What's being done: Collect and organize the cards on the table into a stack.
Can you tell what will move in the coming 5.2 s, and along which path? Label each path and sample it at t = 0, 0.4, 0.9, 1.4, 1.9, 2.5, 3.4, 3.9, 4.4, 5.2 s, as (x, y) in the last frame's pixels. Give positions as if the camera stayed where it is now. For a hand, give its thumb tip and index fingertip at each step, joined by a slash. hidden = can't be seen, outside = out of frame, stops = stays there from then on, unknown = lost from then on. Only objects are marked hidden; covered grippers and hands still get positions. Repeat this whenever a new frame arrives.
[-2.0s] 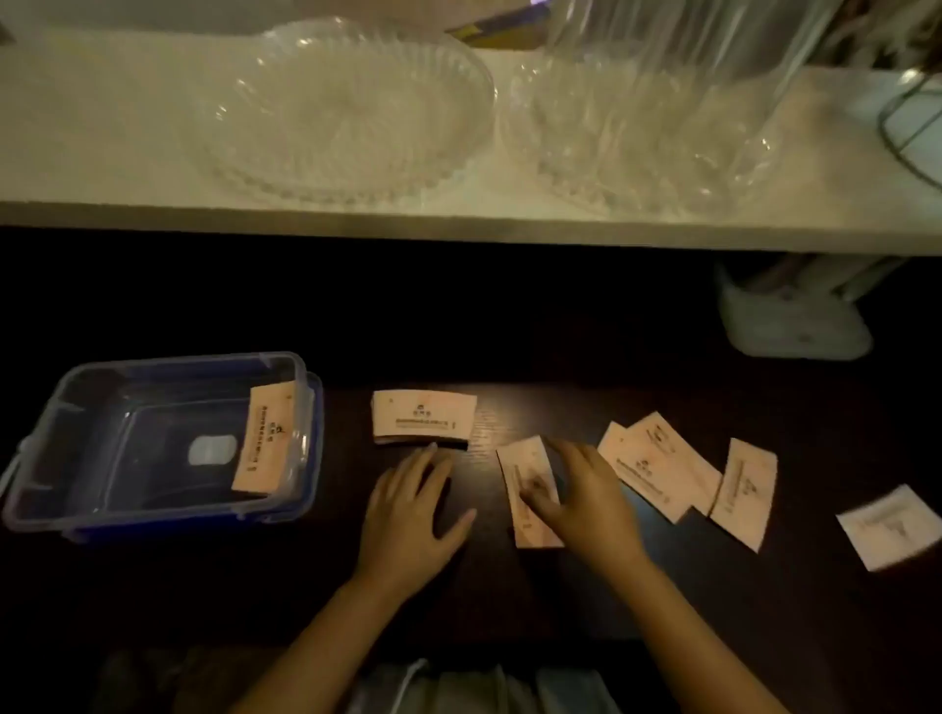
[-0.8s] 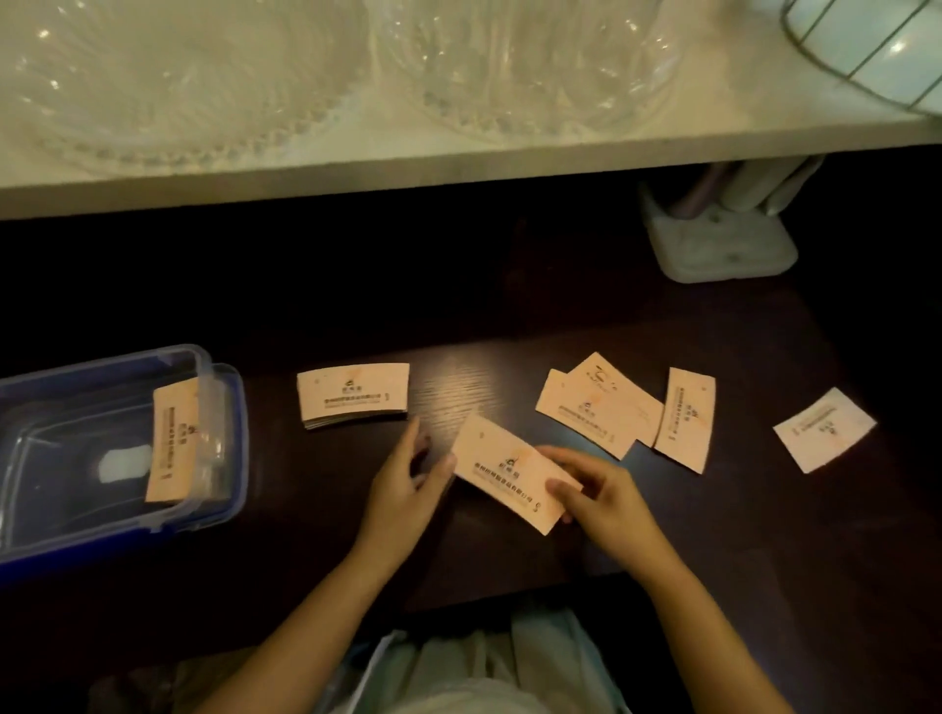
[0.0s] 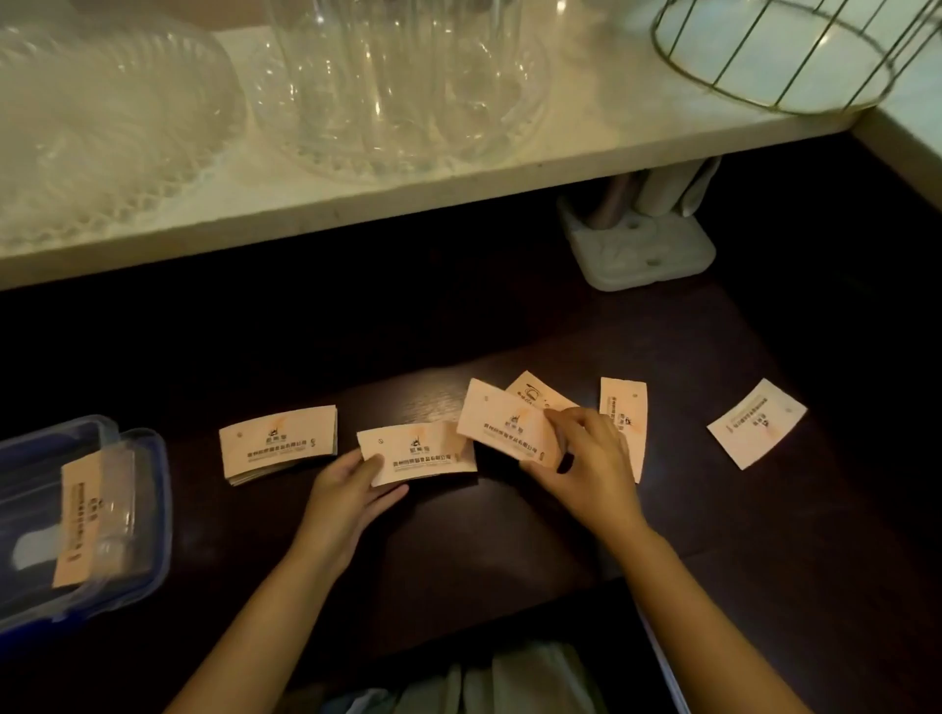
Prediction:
pink printed card: (624, 423) (624, 423) (625, 422) (570, 438) (445, 406) (492, 433) hidden hidden hidden hidden
pink printed card: (542, 396) (542, 396) (542, 396) (542, 396) (547, 413) (542, 412) (533, 436) (494, 410) hidden hidden
pink printed card: (757, 423) (757, 423) (757, 423) (757, 423) (757, 423) (757, 423) (761, 418) (663, 385) (450, 433) (300, 449)
left hand: (381, 454)/(389, 442) (468, 441)/(470, 420) (477, 428)/(476, 408) (512, 423)/(513, 401) (418, 411)/(412, 390) (468, 419)/(471, 405) (497, 435)/(498, 411) (458, 419)/(452, 393) (387, 439)/(381, 408) (246, 446)/(242, 431)
right hand: (523, 460)/(549, 409) (538, 462)/(567, 407) (619, 451)/(654, 435) (601, 437)/(602, 403) (568, 440)/(599, 403) (602, 422)/(594, 417) (711, 419)/(775, 442) (677, 407)/(690, 378) (486, 429)/(486, 373) (322, 434)/(331, 421)

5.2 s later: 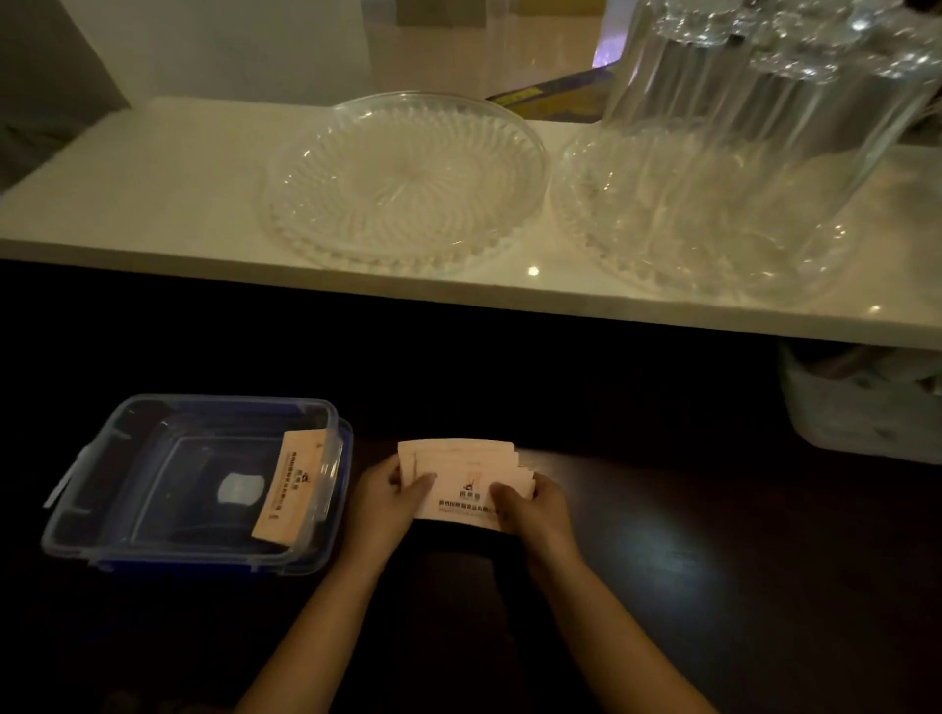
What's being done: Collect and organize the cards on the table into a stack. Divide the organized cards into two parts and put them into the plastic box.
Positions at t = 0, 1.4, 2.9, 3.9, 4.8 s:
stack of pink cards: (462, 478) (534, 549) (533, 529) (484, 530) (217, 463)
left hand: (431, 477)/(428, 460) (484, 512)/(493, 497) (514, 518)/(510, 489) (468, 554)/(436, 490) (195, 463)/(196, 440)
right hand: (494, 491)/(501, 479) (559, 584)/(575, 510) (542, 575)/(575, 546) (496, 520)/(491, 488) (279, 522)/(279, 478)

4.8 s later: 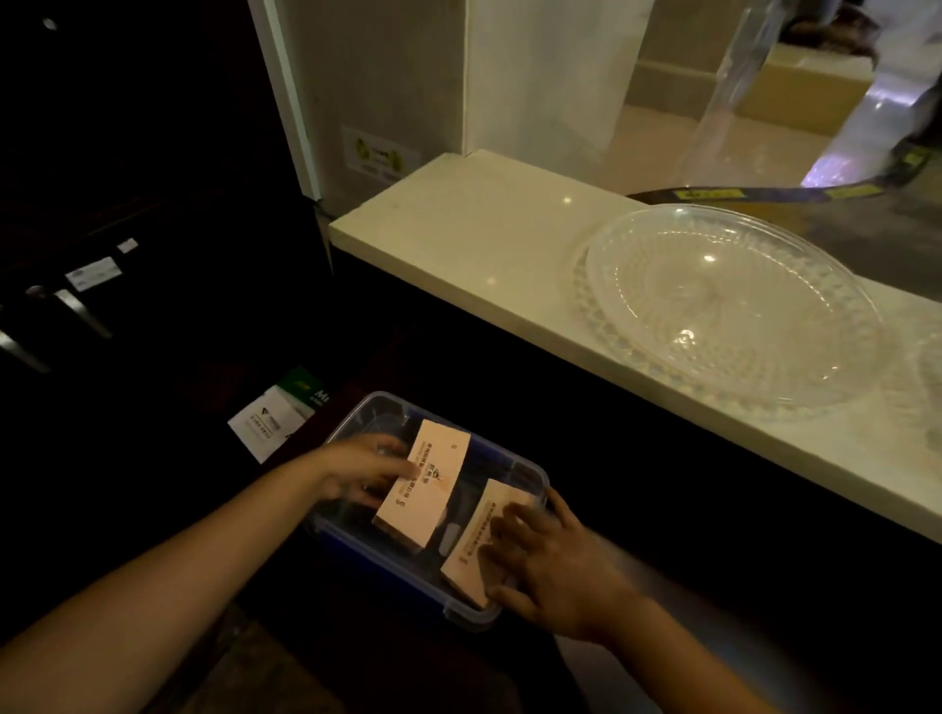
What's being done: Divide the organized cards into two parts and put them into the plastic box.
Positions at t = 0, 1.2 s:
stack of pink cards: (425, 481) (441, 513)

